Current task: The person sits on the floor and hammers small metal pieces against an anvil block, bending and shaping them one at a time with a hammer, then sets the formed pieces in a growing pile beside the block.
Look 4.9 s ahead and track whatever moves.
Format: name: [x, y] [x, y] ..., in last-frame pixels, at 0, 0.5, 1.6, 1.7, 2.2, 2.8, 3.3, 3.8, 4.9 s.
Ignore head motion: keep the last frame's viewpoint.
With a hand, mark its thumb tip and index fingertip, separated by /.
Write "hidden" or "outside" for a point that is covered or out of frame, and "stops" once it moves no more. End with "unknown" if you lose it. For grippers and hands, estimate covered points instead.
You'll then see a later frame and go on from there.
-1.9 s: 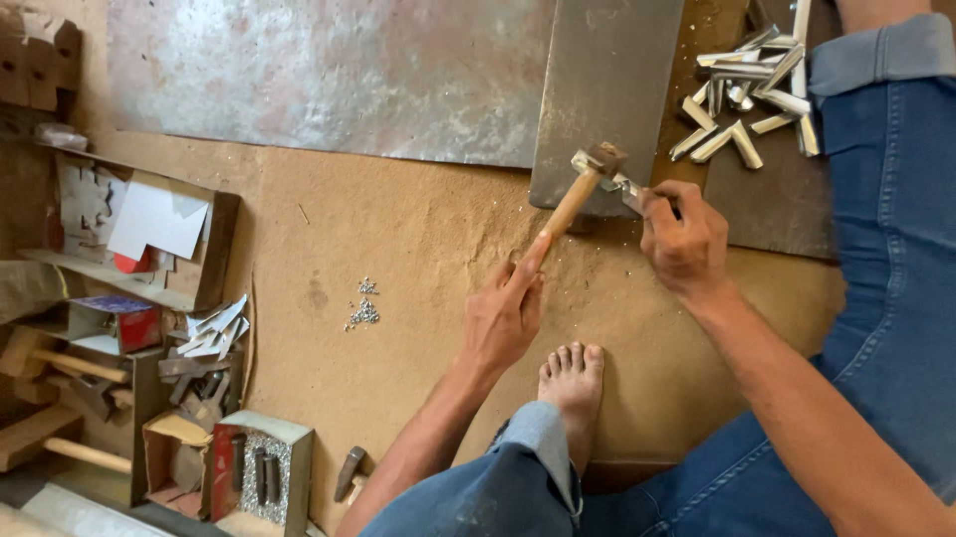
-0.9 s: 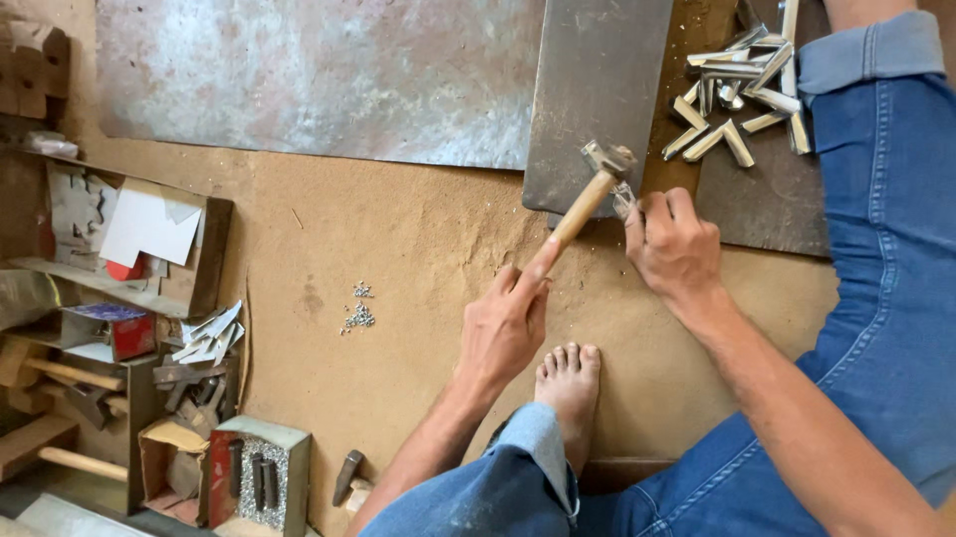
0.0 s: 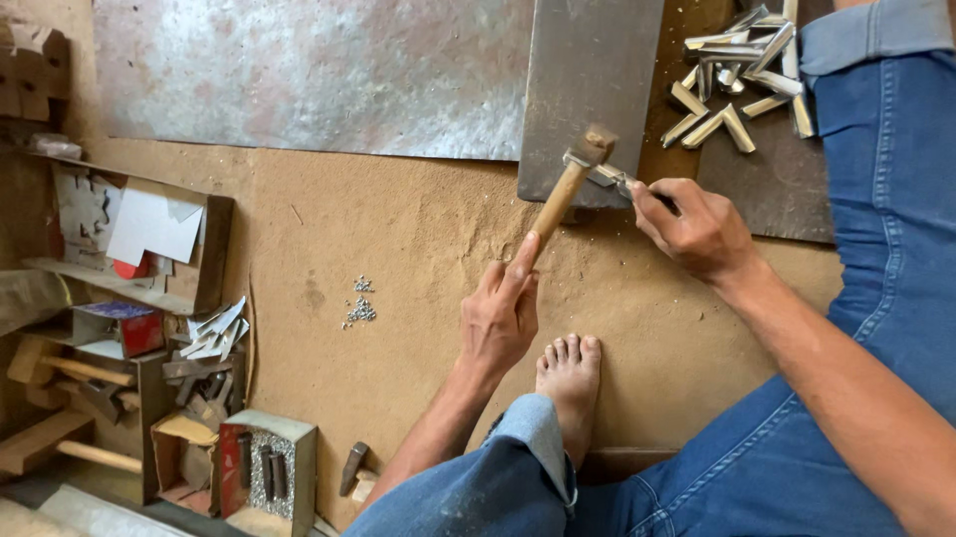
wooden-handled metal hammer: [548, 218] [555, 225] [463, 352] [463, 352] [463, 352] [463, 352] [495, 336] [512, 233] [510, 226]
folded shiny metal corner strip: [612, 179] [619, 175] hidden hidden hidden [592, 204] [602, 186] [604, 187] hidden
left hand: [533, 273]/[529, 231] [537, 274]/[535, 238] [586, 281]/[572, 270] [596, 269]/[585, 261] [585, 202]/[597, 208] [584, 210]/[596, 196] [507, 357]/[498, 344] [516, 284]/[511, 236] [512, 287]/[504, 240]
right hand: [641, 206]/[634, 186] [635, 198]/[637, 183] [588, 225]/[601, 227] [590, 221]/[603, 220] [591, 208]/[606, 193] [577, 240]/[581, 168] [591, 223]/[586, 165] [592, 221]/[595, 155] outside

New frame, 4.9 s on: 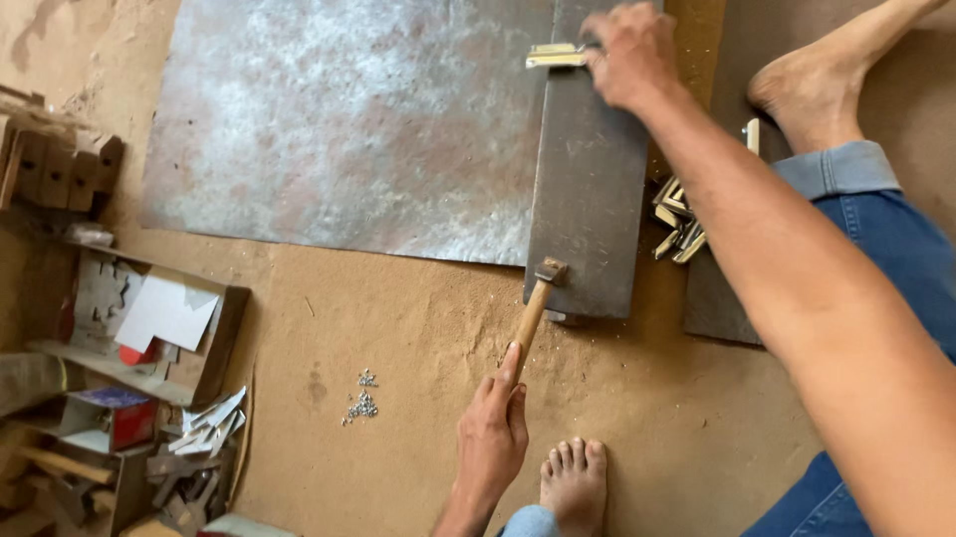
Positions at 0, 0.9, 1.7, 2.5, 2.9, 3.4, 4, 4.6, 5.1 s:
wooden-handled metal hammer: [523, 340] [546, 331] [531, 350] [539, 338] [577, 348] [509, 414] [504, 427] stops
folded shiny metal corner strip: [575, 57] [620, 287] [609, 308] [624, 286] [616, 284] [612, 338] [607, 356] [599, 323] [592, 291]
left hand: [518, 388]/[511, 342] [535, 377]/[530, 336] [521, 398]/[513, 359] [529, 385]/[522, 348] [554, 395]/[559, 358] [535, 446]/[529, 407] [604, 373]/[600, 378] unknown
right hand: [578, 55]/[576, 31] [634, 287]/[647, 290] [645, 284]/[609, 277] [639, 309]/[640, 294] [639, 310]/[640, 290] [640, 337]/[627, 331] [592, 339]/[610, 292] [579, 296]/[576, 259] [575, 315]/[580, 260]

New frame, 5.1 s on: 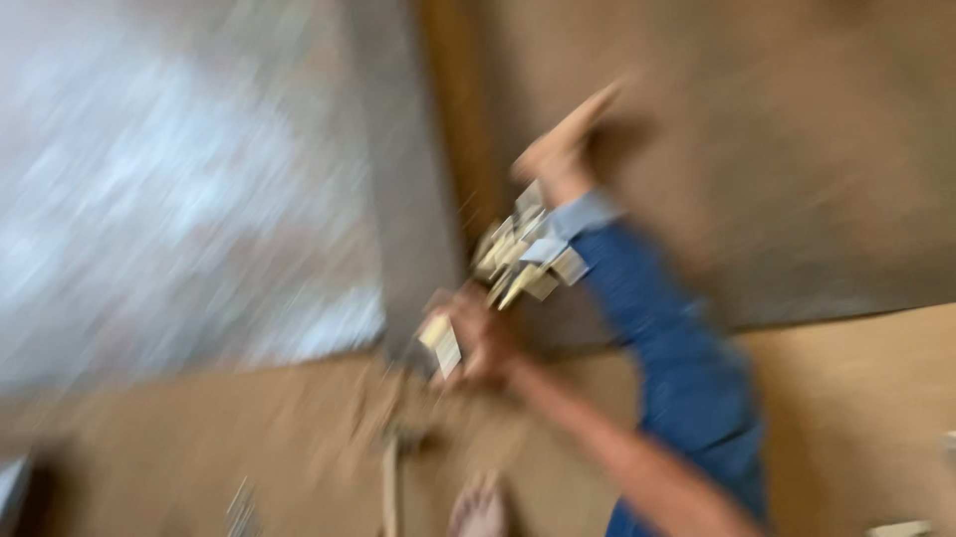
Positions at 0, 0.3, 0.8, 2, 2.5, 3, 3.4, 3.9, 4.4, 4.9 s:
wooden-handled metal hammer: [391, 500] [404, 436] [397, 408] [363, 522] [338, 515] [321, 469] stops
folded shiny metal corner strip: [442, 343] [464, 355] [447, 341] hidden hidden hidden hidden hidden hidden hidden
left hand: [406, 525]/[381, 493] [392, 515]/[377, 466] [395, 471]/[377, 434] outside outside outside outside outside outside outside
right hand: [435, 369]/[429, 321] [456, 377]/[439, 331] [442, 365]/[460, 317] unknown

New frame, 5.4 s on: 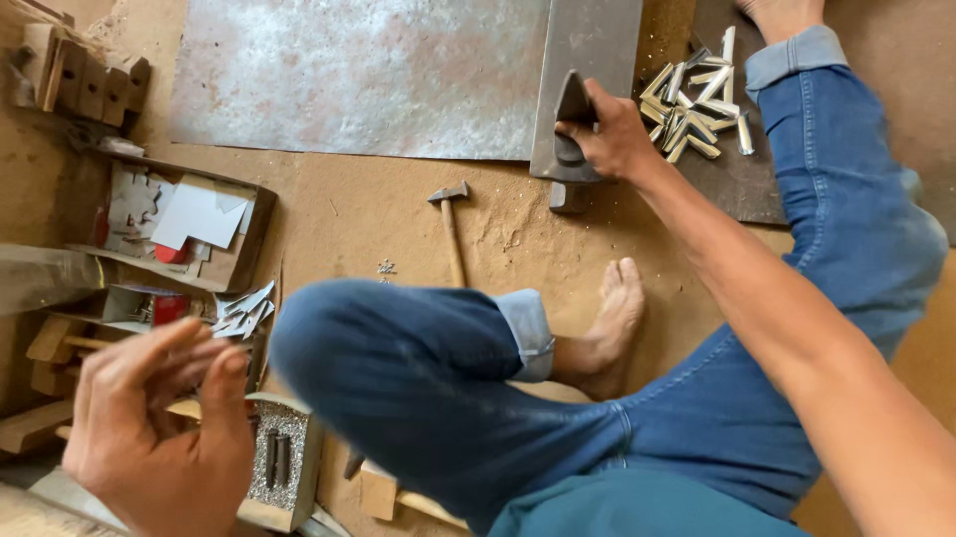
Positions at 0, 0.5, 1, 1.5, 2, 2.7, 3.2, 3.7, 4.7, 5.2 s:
wooden-handled metal hammer: [454, 254] [453, 254] [445, 265] [448, 272] [499, 217] [509, 182] [484, 220] [450, 210] [503, 204] [464, 240]
dark pointed iron anvil stake: [574, 116] [577, 127] [576, 138] stops
L-shaped metal corner piece: hidden hidden [710, 106] [656, 71] [571, 115] [588, 117] [567, 91] [580, 106] [585, 103] [611, 251]
left hand: [236, 338]/[194, 322] [453, 279]/[446, 273] [467, 296]/[443, 287] [461, 286]/[461, 294] [496, 227]/[474, 213] [511, 210]/[493, 195] [499, 238]/[491, 241] [475, 226]/[470, 225] [491, 216]/[479, 209] [483, 257]/[475, 264]
right hand: [545, 126]/[562, 102] [558, 144]/[576, 111] [684, 143]/[684, 111] [652, 102]/[676, 85] [566, 137]/[562, 122] [567, 148]/[563, 129] [565, 114]/[585, 66] [564, 132]/[563, 107] [568, 138]/[564, 100] [667, 179]/[667, 156]

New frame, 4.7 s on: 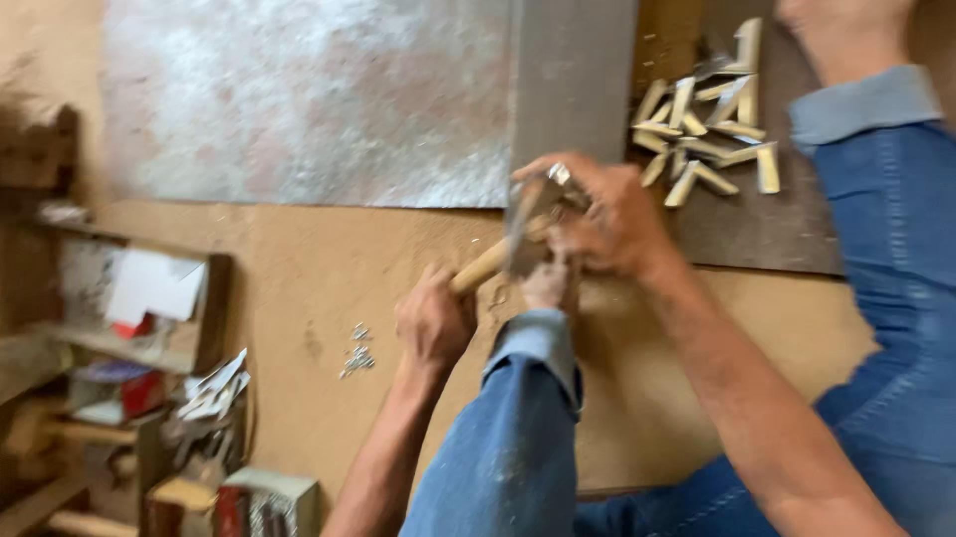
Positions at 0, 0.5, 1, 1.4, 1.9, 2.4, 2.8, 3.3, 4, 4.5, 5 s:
wooden-handled metal hammer: [481, 268] [442, 304] [456, 290] [430, 299] [467, 253] [497, 296] [449, 275] [423, 305] [487, 255] [449, 309] [448, 288]
L-shaped metal corner piece: [563, 179] [614, 310] stops
L-shaped metal corner piece: hidden [693, 175] [695, 211] [539, 173] [556, 179] [539, 183] [521, 188] [557, 182] [527, 180] [672, 170] [625, 253]
L-shaped metal corner piece: [759, 158] [759, 158] [759, 158] [759, 158] [759, 158] [759, 158] [759, 158] [759, 158] [759, 158] [759, 158] [734, 202]
left hand: [468, 284]/[452, 279] [465, 324]/[458, 328] [473, 321]/[467, 326] [445, 334]/[432, 329] [471, 295]/[449, 285] [493, 281]/[482, 275] [466, 302]/[465, 306] [451, 331]/[444, 334] [479, 288]/[456, 284] [472, 316]/[461, 314] [471, 314]/[466, 319]
right hand: [547, 214]/[537, 167] [675, 211]/[674, 183] [694, 213]/[709, 192] [536, 187]/[547, 156] [541, 192]/[536, 167] [532, 195]/[516, 171] [531, 198]/[546, 143] [539, 196]/[537, 169] [536, 215]/[528, 167] [652, 184]/[653, 175] [741, 200]/[759, 179]

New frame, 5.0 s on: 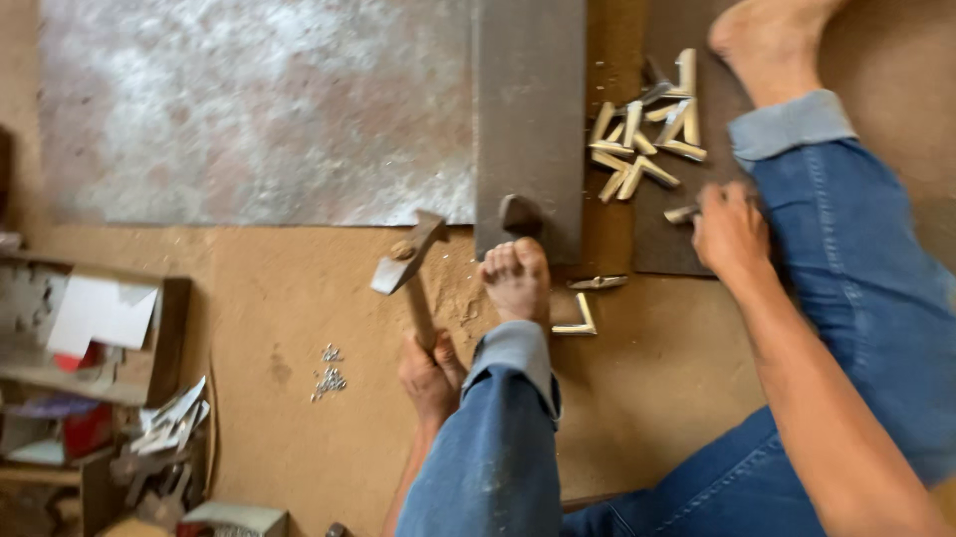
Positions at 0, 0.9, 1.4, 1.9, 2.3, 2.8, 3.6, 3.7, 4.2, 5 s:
wooden-handled metal hammer: [418, 306] [448, 271] [441, 277] [407, 301] [447, 278] [445, 266] [419, 295] [419, 296] [402, 298] [454, 270]
L-shaped metal corner piece: [684, 215] [522, 195] [507, 192] [475, 188] [519, 193] [525, 202] hidden hidden hidden hidden
L-shaped metal corner piece: [644, 170] [644, 170] [644, 170] [644, 170] [644, 170] [644, 170] [632, 189] [638, 211] [507, 192] [491, 204]
left hand: [442, 331]/[437, 335] [452, 316]/[427, 308] [460, 304]/[453, 304] [434, 336]/[429, 341] [443, 321]/[419, 316] [434, 297]/[418, 294] [444, 323]/[436, 331] [444, 324]/[438, 333] [422, 341]/[412, 339] [449, 292]/[432, 284]
right hand: [690, 213]/[705, 193] [504, 214]/[501, 185] [501, 223]/[505, 187] [507, 190]/[519, 168] [501, 219]/[488, 190] [509, 210]/[512, 173] [647, 199]/[646, 173] [648, 208]/[660, 188] [499, 209]/[504, 177] [499, 211]/[491, 196]

